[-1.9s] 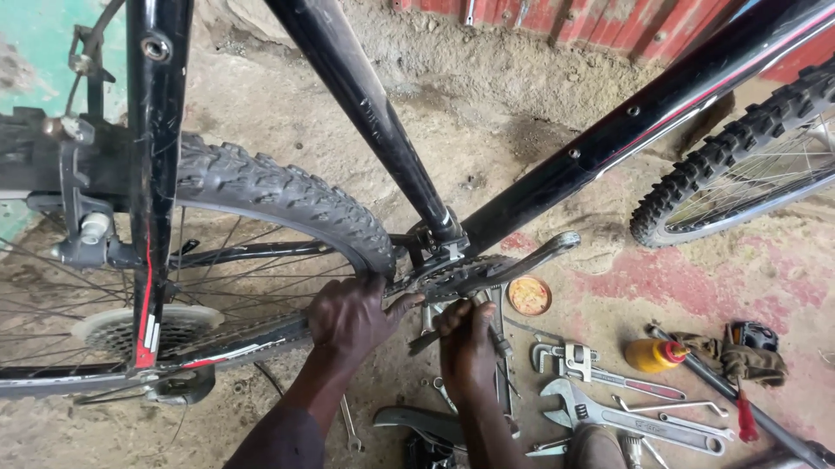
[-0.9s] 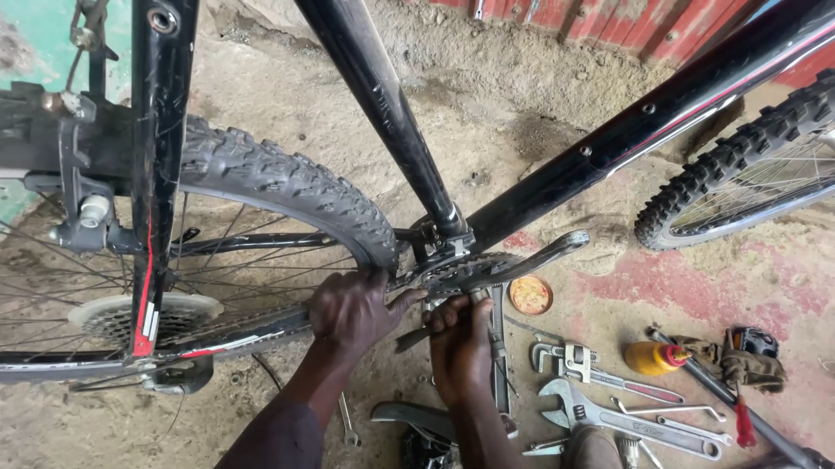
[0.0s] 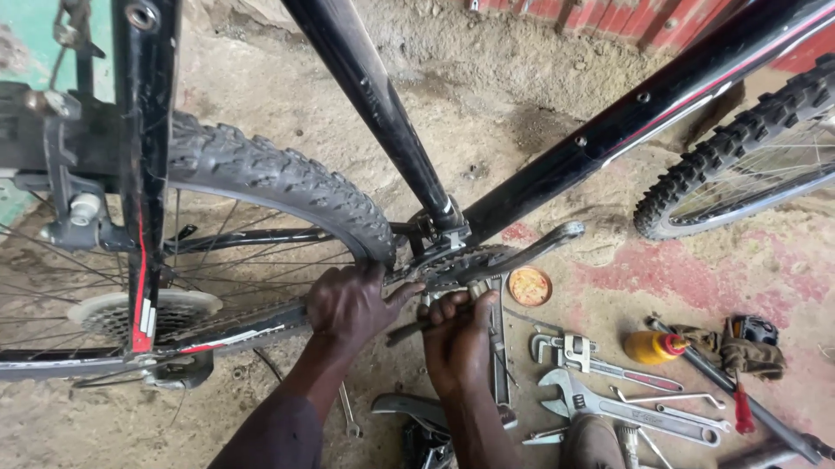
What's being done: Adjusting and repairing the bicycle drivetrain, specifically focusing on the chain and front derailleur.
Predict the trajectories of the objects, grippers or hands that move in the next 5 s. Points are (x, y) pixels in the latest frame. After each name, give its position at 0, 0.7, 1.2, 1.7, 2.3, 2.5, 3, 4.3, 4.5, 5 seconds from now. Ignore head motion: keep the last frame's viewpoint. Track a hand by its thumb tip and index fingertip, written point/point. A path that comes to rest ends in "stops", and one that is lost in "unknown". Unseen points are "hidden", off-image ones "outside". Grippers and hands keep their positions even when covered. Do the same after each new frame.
crank puller with black handle: (463, 311) (476, 311) (471, 310) (456, 303) (477, 312) (458, 305) (497, 324) (463, 307) (463, 305) (480, 320)
right hand: (500, 294)/(462, 306) (494, 296)/(449, 315) (503, 289)/(460, 298) (503, 290)/(461, 292) (493, 296)/(452, 313) (500, 295)/(462, 306) (484, 308)/(470, 311) (504, 298)/(455, 301) (511, 295)/(470, 297) (467, 293)/(449, 309)

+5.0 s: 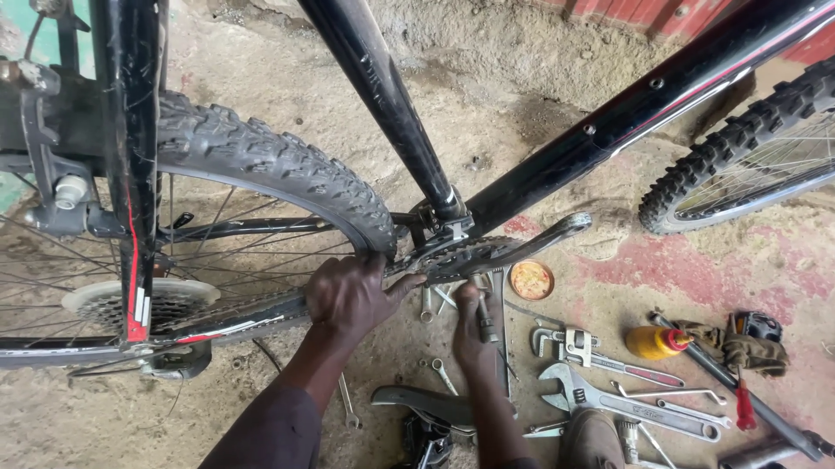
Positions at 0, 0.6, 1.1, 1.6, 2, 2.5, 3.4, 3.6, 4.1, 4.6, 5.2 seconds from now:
crank puller with black handle: (484, 315) (521, 342) (537, 354) (537, 354) (537, 354) (537, 354) (537, 354) (537, 354) (537, 337) (476, 321) (518, 322)
black bicycle saddle with seatpost: (438, 406) (438, 406) (438, 406) (438, 406) (438, 406) (424, 438) outside outside hidden hidden hidden
left hand: (416, 285)/(366, 270) (421, 283)/(370, 215) (418, 285)/(371, 268) (420, 284)/(371, 265) (417, 279)/(359, 264) (424, 283)/(365, 278) outside (433, 451)/(423, 468) (456, 390)/(467, 401) (454, 308)/(486, 302) (512, 288)/(531, 311)
right hand: (471, 288)/(453, 304) (493, 358)/(534, 316) (485, 276)/(464, 289) (482, 276)/(471, 292) (475, 305)/(480, 300) (408, 412)/(420, 412) outside outside (547, 347)/(545, 323) (502, 347)/(499, 336) (509, 340)/(519, 343)

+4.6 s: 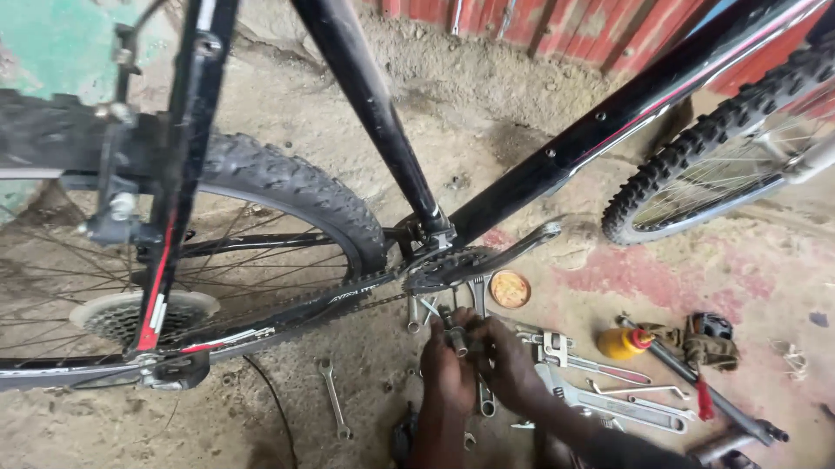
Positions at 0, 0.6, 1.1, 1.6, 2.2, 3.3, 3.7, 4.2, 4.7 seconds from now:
crank puller with black handle: (454, 332) (490, 331) (483, 320) (481, 297) (483, 314) (481, 317) (478, 322) (475, 319) (470, 315)
left hand: (434, 322)/(463, 315) (483, 300)/(502, 321) (479, 295)/(495, 313) (474, 287)/(493, 294) (485, 281)/(489, 307) (479, 287)/(486, 292) (481, 284)/(484, 300) (470, 310)/(461, 331) (344, 316)/(303, 309)
right hand: (478, 355)/(475, 344) (484, 348)/(493, 350) (488, 324)/(464, 342) (485, 311)/(475, 327) (475, 325)/(466, 335) (469, 330)/(471, 351) (472, 357)/(486, 346) (471, 334)/(463, 342) (497, 298)/(509, 292)

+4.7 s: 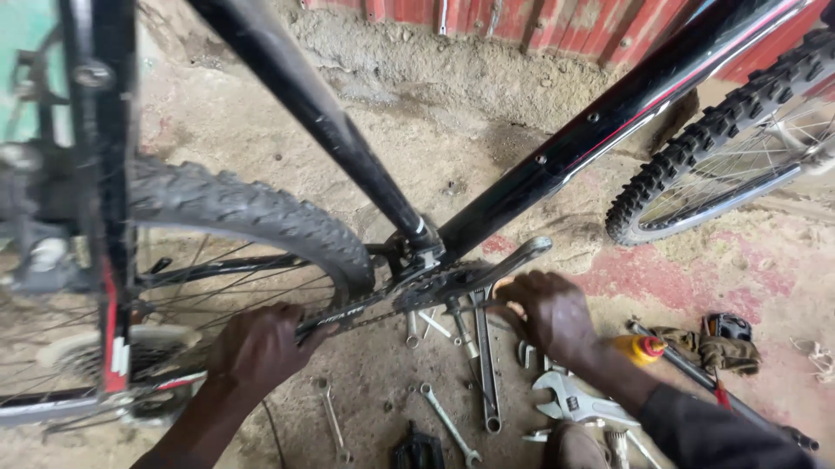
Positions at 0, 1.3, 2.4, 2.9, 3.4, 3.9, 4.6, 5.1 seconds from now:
crank puller with black handle: (462, 326) (413, 354) (467, 353) (462, 323) (464, 327) (460, 336) (460, 338) (461, 343)
left hand: (328, 330)/(286, 322) (318, 317)/(277, 318) (437, 328)/(462, 333) (446, 305)/(474, 309) (454, 303)/(471, 309) (451, 305)/(461, 313) (462, 307)/(464, 326) (456, 311)/(466, 324)
right hand: (490, 308)/(505, 300) (397, 396)/(389, 388) (468, 353)/(457, 360) (474, 338)/(452, 350) (467, 335)/(445, 347) (450, 348)/(449, 369) (449, 345)/(442, 364) (446, 349)/(444, 359)

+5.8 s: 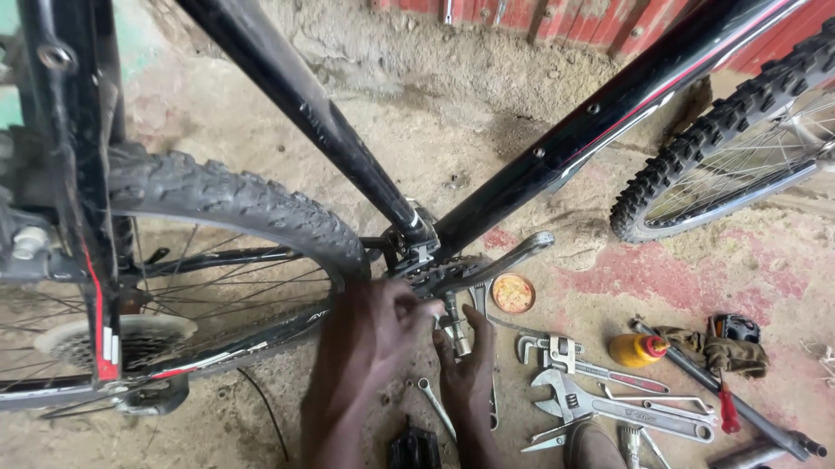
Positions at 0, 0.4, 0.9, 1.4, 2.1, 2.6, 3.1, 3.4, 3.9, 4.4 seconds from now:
crank puller with black handle: (455, 328) (466, 317) (459, 316) (446, 310) (473, 301) (462, 305) (466, 322) (433, 320) (454, 302) (463, 312)
left hand: (427, 307)/(411, 323) (348, 333)/(355, 337) (353, 363)/(355, 339) (364, 338)/(365, 312) (355, 306)/(346, 291) (305, 328)/(272, 324) (305, 330)/(272, 325) (304, 333)/(274, 331) (305, 332)/(280, 327) (303, 331)/(268, 328)
right hand: (435, 333)/(465, 312) (444, 315)/(431, 318) (434, 309)/(424, 314) (418, 311)/(381, 334) (507, 268)/(507, 279) (496, 270)/(517, 280) (450, 346)/(440, 332) (367, 343)/(341, 332) (410, 294)/(460, 256) (562, 299)/(569, 292)

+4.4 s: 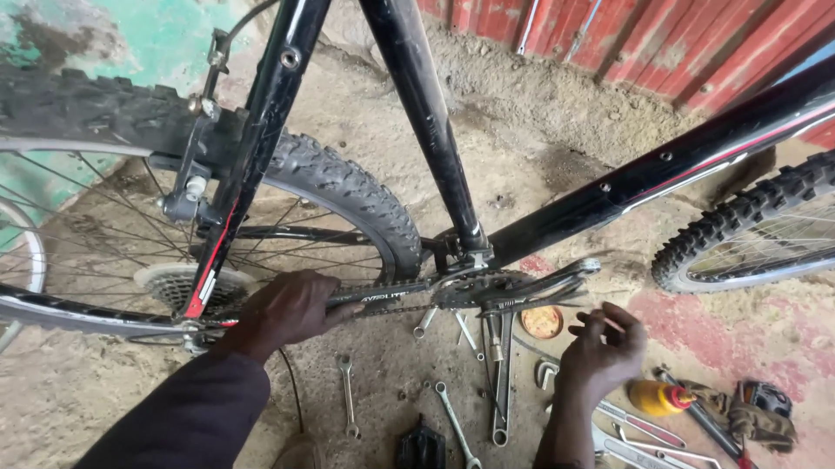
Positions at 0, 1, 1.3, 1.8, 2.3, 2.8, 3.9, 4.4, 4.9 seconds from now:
crank puller with black handle: (502, 314) (517, 288) (523, 288) (504, 307) (498, 310) (500, 305) (502, 310) (497, 316) (494, 319)
right hand: (599, 316)/(608, 310) (578, 301)/(491, 270) (495, 277)/(563, 257) (559, 272)/(567, 279) (588, 279)/(575, 271) (555, 290)/(558, 282) (520, 306)/(549, 308) (498, 347)/(519, 310) (483, 363)/(501, 331)

